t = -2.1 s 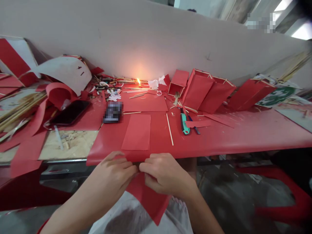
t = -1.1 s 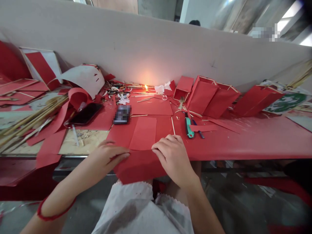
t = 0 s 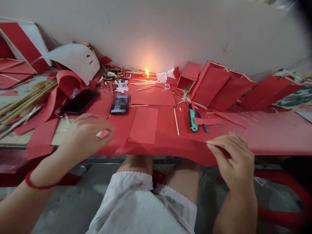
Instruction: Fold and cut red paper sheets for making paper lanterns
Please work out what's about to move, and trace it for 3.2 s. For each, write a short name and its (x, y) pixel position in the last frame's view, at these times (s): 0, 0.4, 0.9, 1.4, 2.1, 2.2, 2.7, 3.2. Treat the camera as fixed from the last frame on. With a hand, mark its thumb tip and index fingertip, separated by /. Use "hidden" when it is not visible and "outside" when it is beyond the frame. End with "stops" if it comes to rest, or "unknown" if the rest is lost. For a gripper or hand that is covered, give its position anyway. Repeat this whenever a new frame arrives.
large red paper sheet: (163, 150) (160, 155) (148, 166) (131, 167) (142, 162) (146, 164) (155, 176) (199, 159)
left hand: (114, 132)/(114, 135) (148, 141)/(146, 139) (152, 145)/(150, 152) (120, 140)/(126, 143) (136, 155)/(139, 154) (139, 155)/(142, 158) (148, 162)/(145, 170) (118, 128)/(114, 131)
right hand: (207, 142)/(204, 147) (184, 142)/(183, 144) (154, 148)/(153, 154) (178, 153)/(178, 158) (152, 155)/(152, 160) (152, 156)/(153, 163) (161, 160)/(158, 166) (229, 157)/(229, 158)

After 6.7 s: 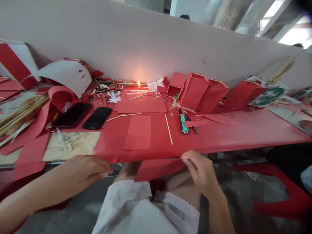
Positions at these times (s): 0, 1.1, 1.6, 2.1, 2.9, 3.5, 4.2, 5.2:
large red paper sheet: (160, 168) (149, 160) (153, 166) (148, 149) (142, 152) (143, 152) (140, 151) (141, 139)
left hand: (109, 177)/(115, 175) (149, 158)/(149, 150) (159, 178)/(153, 173) (112, 133)/(111, 138) (135, 131)/(142, 127) (134, 131)/(143, 126) (136, 128)/(140, 124) (137, 134)/(139, 124)
right hand: (184, 158)/(180, 163) (145, 174)/(152, 152) (151, 188)/(155, 166) (187, 141)/(190, 138) (173, 143)/(173, 140) (172, 147)/(171, 139) (173, 148)/(173, 143) (170, 144)/(169, 143)

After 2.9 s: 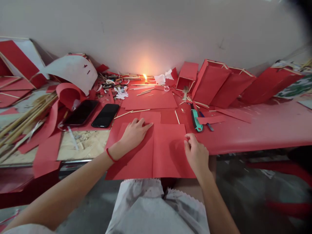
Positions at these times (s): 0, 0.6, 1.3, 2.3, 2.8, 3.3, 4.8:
large red paper sheet: (154, 151) (154, 151) (152, 150) (151, 137) (151, 137) (154, 137) (160, 140)
left hand: (145, 129)/(152, 124) (144, 129)/(153, 123) (146, 126)/(150, 121) (147, 132)/(149, 121) (147, 133)/(149, 121) (147, 142)/(148, 129) (145, 143)/(147, 130)
right hand: (187, 142)/(186, 139) (185, 146)/(184, 138) (188, 149)/(187, 142) (183, 143)/(182, 142) (184, 144)/(184, 144) (187, 145)/(187, 143) (187, 152)/(188, 152)

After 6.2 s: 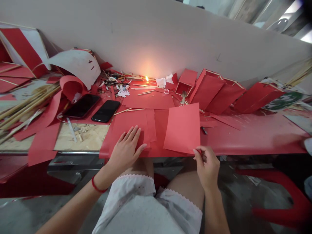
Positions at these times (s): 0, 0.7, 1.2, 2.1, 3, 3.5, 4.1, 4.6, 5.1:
large red paper sheet: (183, 129) (167, 125) (153, 143) (143, 144) (156, 150) (200, 133) (203, 131) (172, 113) (157, 110)
small red paper panel: (149, 114) (149, 114) (149, 114) (149, 114) (149, 114) (141, 123) (115, 132) (116, 137) (116, 137)
left hand: (145, 144)/(140, 129) (129, 160)/(140, 151) (131, 163)/(132, 159) (133, 162)/(128, 164) (150, 163)/(151, 157) (161, 134)/(162, 125) (130, 138)/(135, 127) (152, 121)/(155, 110) (152, 115)/(151, 111)
right hand: (196, 150)/(195, 151) (185, 151)/(186, 150) (170, 157)/(171, 153) (165, 156)/(166, 145) (169, 157)/(168, 155) (203, 145)/(203, 142) (206, 143)/(207, 140) (181, 121)/(179, 121) (163, 113)/(165, 109)

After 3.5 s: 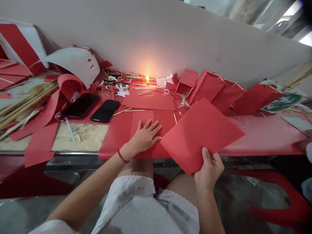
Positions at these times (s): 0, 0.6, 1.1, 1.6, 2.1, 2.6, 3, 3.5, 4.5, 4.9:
large red paper sheet: (201, 135) (204, 133) (173, 114) (158, 111) (158, 104) (165, 117) (158, 117) stops
small red paper panel: (141, 124) (115, 133) (116, 138) stops
left hand: (161, 135)/(163, 126) (130, 139)/(135, 128) (153, 122)/(157, 111) (153, 116)/(152, 112) (154, 115)/(153, 113) (147, 123)/(149, 121) (144, 115)/(139, 119) (143, 121)/(143, 117) (146, 122)/(145, 117) (147, 122)/(146, 119)
right hand: (205, 146)/(205, 144) (207, 145)/(208, 142) (183, 122)/(180, 123) (164, 114)/(166, 110) (159, 118)/(162, 110) (181, 110)/(200, 92) (178, 113)/(177, 112) (170, 122)/(171, 118) (171, 123)/(171, 121) (171, 124)/(172, 124)

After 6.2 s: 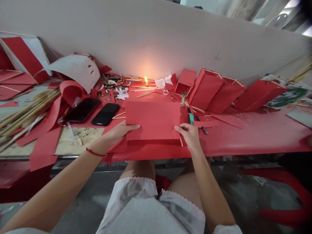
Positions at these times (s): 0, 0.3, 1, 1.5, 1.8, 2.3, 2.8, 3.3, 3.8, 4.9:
large red paper sheet: (153, 121) (153, 125) (154, 134) stops
thin bamboo stick: (181, 141) (181, 141) (181, 141) (181, 141) (181, 141) (178, 120) (149, 131) (148, 135) (148, 138) (150, 138)
left hand: (142, 126)/(144, 124) (141, 123)/(140, 126) (135, 129)/(138, 120) (165, 159)/(164, 142) (164, 157)/(163, 139) (164, 158)/(162, 137) (162, 155)/(160, 145) (162, 162)/(159, 147) (162, 164)/(159, 148) (161, 164)/(159, 150)
right hand: (175, 126)/(178, 131) (173, 131)/(176, 135) (176, 136)/(175, 138) (175, 137)/(175, 138) (176, 132)/(178, 135) (182, 130)/(182, 132) (160, 140)/(162, 142) (161, 141)/(160, 143) (161, 144)/(161, 146) (161, 144)/(162, 146)

